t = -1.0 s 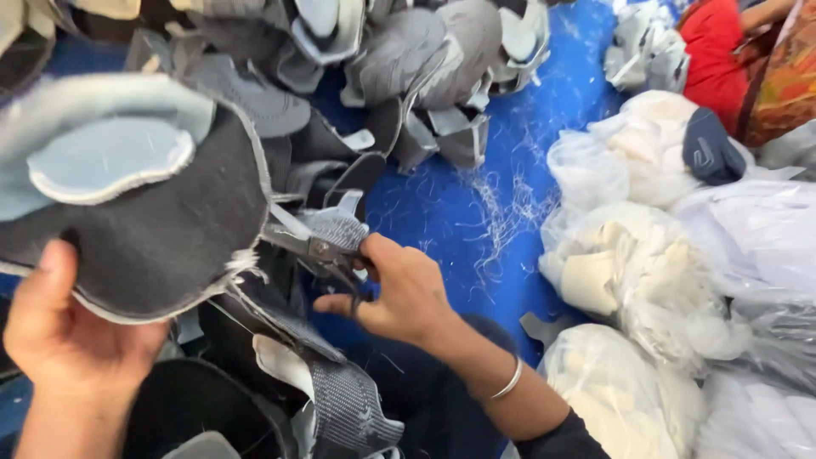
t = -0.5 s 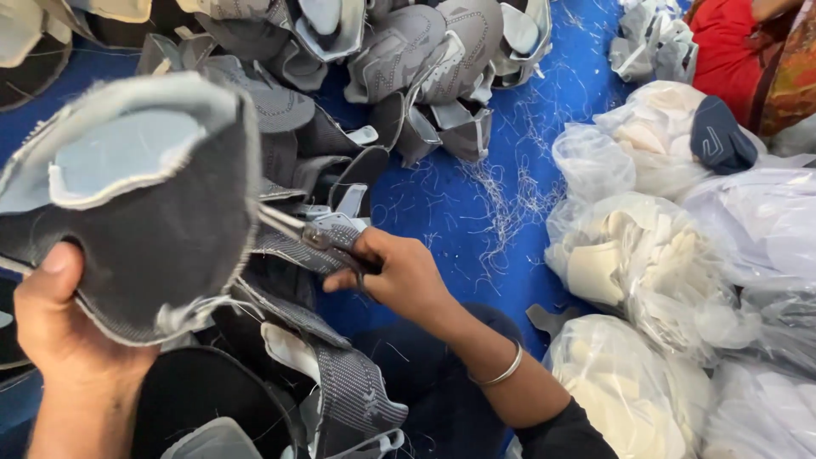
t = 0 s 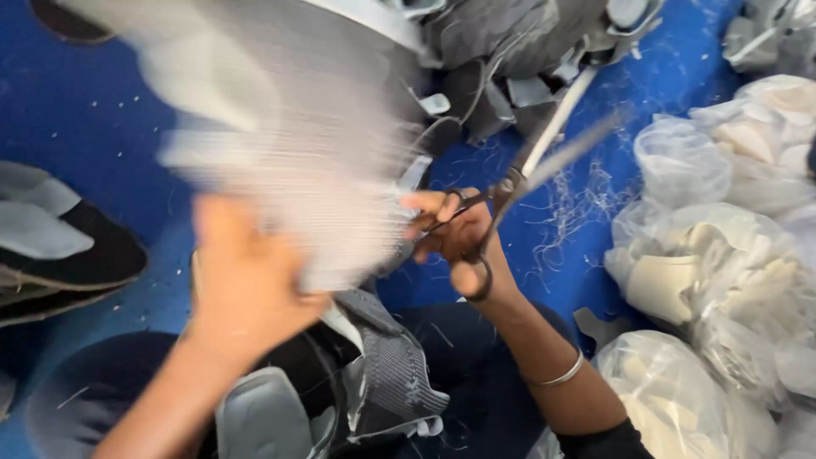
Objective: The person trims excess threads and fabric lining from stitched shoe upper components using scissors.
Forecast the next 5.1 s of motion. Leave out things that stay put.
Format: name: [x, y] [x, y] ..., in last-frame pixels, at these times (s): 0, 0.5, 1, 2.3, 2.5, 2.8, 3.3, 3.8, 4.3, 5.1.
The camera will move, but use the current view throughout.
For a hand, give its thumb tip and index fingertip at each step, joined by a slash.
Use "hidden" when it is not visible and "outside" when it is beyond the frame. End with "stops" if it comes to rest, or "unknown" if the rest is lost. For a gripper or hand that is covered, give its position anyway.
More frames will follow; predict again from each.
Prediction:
grey knit shoe upper: [300, 140] [402, 173] [315, 169] [366, 198] [365, 197] [320, 169] [289, 149] [286, 147] [293, 152] [304, 160]
large metal scissors: [510, 187] [523, 162] [453, 161] [455, 191] [453, 186] [422, 189] [364, 239] [359, 236] [356, 247] [354, 248]
left hand: [311, 271]/[288, 234] [344, 221]/[320, 177] [304, 225]/[302, 188] [325, 223]/[325, 218] [316, 219]/[317, 214] [281, 199]/[276, 191] [268, 186]/[263, 181] [267, 187]/[263, 182] [275, 188]/[260, 159] [275, 189]/[273, 185]
right hand: [462, 276]/[439, 212] [463, 216]/[444, 175] [428, 232]/[425, 219] [381, 250]/[381, 216] [382, 245]/[385, 214] [402, 249]/[399, 250] [419, 259]/[397, 310] [414, 266]/[399, 308] [424, 262]/[394, 316] [419, 266]/[399, 317]

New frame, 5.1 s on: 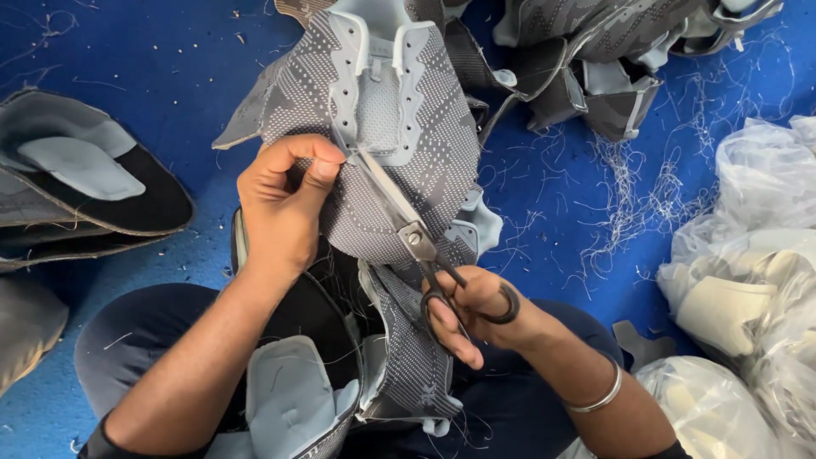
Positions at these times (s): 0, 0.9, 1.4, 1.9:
grey knit shoe upper: [372, 128] [391, 143] [414, 150] [406, 141]
large metal scissors: [414, 238] [504, 171] [553, 190] [523, 156]
left hand: [335, 158]/[334, 153] [349, 172]/[297, 101] [343, 193]/[355, 147] [372, 211]/[358, 136]
right hand: [490, 277]/[452, 322] [463, 239]/[476, 212] [462, 238]/[475, 217] [463, 218]/[484, 196]

